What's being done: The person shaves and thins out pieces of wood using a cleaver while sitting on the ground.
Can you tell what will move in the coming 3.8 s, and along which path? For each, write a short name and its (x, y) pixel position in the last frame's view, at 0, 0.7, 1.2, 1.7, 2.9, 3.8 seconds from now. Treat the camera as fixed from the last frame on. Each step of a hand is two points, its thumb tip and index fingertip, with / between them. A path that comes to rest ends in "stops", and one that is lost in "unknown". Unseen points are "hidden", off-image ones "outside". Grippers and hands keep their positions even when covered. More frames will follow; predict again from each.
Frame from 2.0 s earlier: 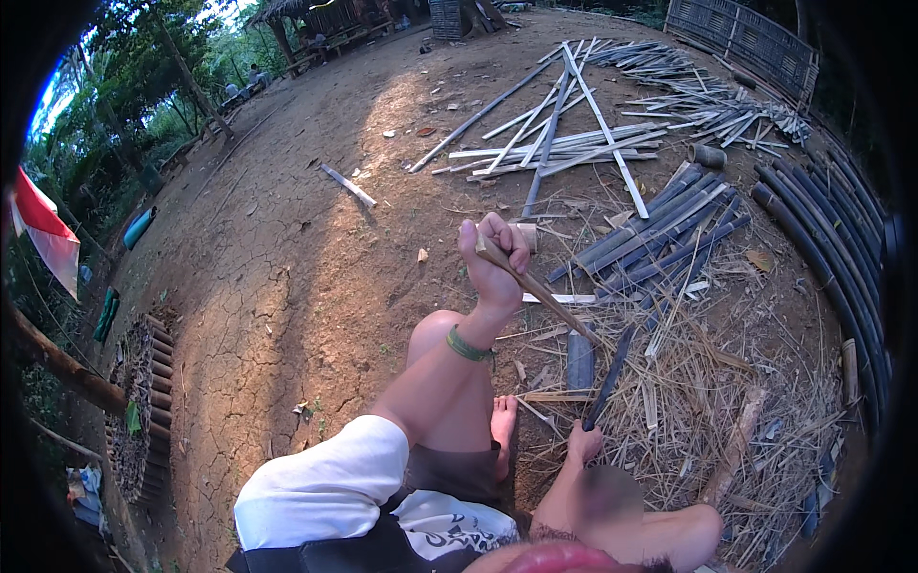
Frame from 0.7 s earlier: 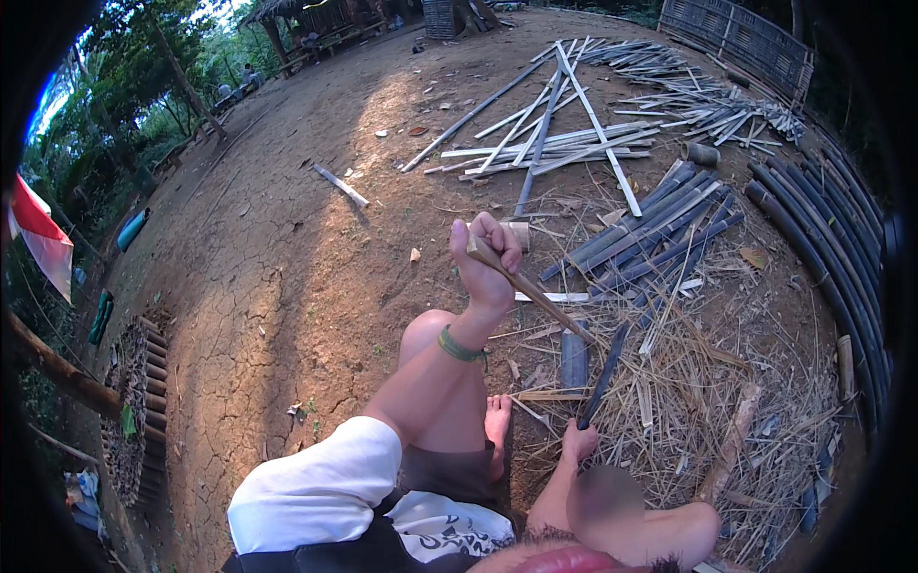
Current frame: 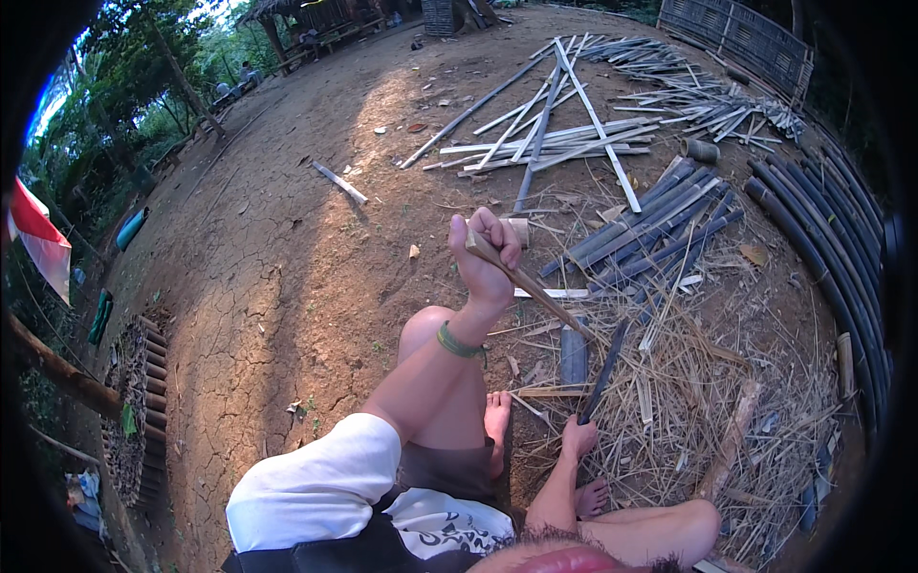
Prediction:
flat bamboo strip: (532, 288) (534, 288) (533, 288) hidden (529, 288) (551, 290)
long dark cleaver: (605, 372) (606, 372) (606, 373) (607, 372) (590, 368) (567, 366)
right hand: (574, 418)/(584, 423) (576, 418)/(586, 422) (578, 418)/(586, 423) (576, 417)/(584, 423) (588, 387)/(584, 396) (561, 379)/(547, 397)

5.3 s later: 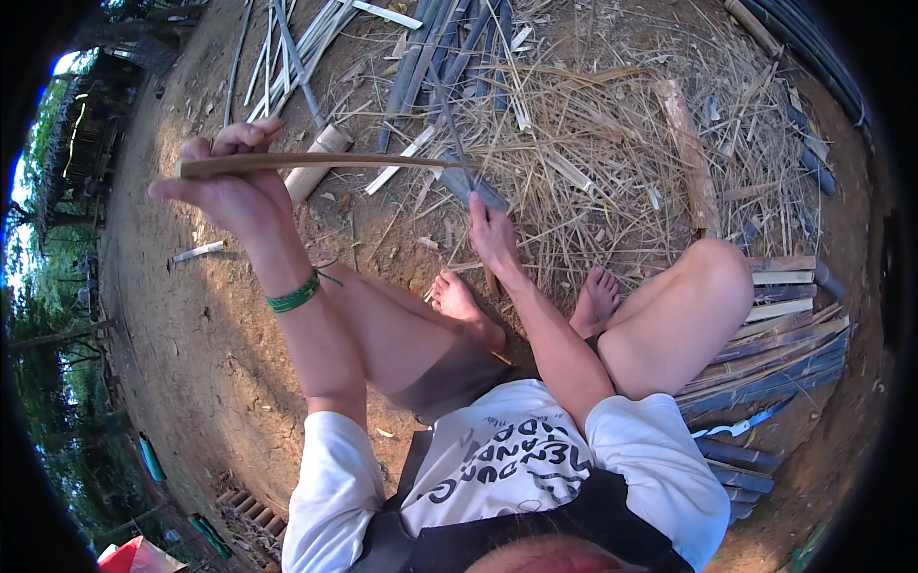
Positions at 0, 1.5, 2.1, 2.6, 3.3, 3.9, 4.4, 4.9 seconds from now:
flat bamboo strip: (327, 159) (336, 189) (405, 217) (396, 230) (423, 227) (402, 210) (403, 202) (389, 189)
long dark cleaver: (459, 150) (446, 136) (458, 178) (386, 222) (401, 215) (491, 203) (508, 216) (500, 228)
left hand: (147, 206)/(217, 155) (125, 190)/(218, 141) (235, 258)/(299, 226) (233, 276)/(290, 245) (255, 299)/(313, 263) (237, 245)/(294, 222) (225, 226)/(279, 205) (200, 193)/(250, 184)
right hand: (474, 198)/(475, 230) (480, 228)/(469, 269) (478, 249)/(476, 279) (442, 283)/(454, 301) (463, 265)/(468, 289) (492, 239)/(495, 268) (509, 241)/(508, 269) (507, 252)/(515, 278)

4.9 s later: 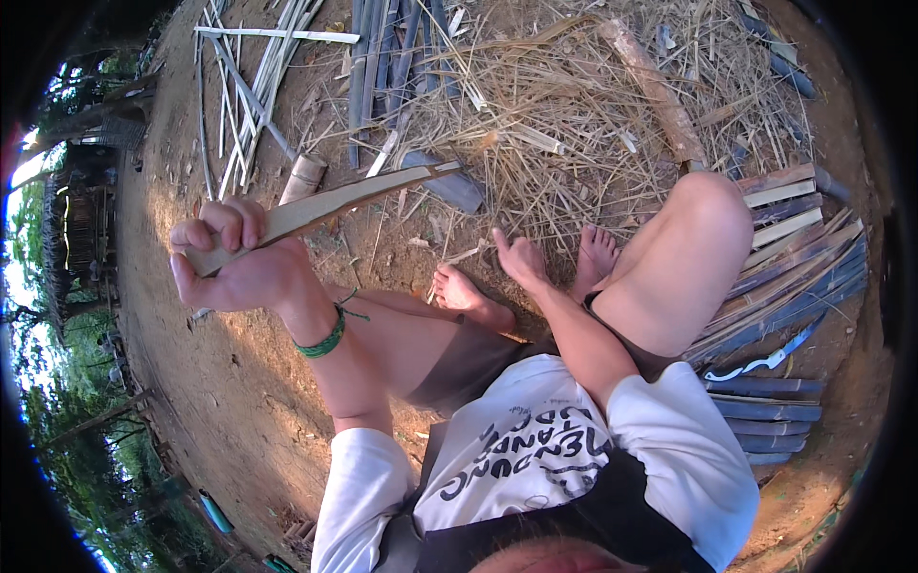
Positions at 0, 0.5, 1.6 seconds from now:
flat bamboo strip: (324, 205) (272, 211) (283, 226)
long dark cleaver: (480, 208) (452, 210) (390, 202)
left hand: (166, 257)/(204, 237) (105, 280)/(133, 266) (139, 288)/(171, 278)
right hand: (492, 229)/(508, 253) (470, 239)/(485, 261) (426, 236)/(448, 251)

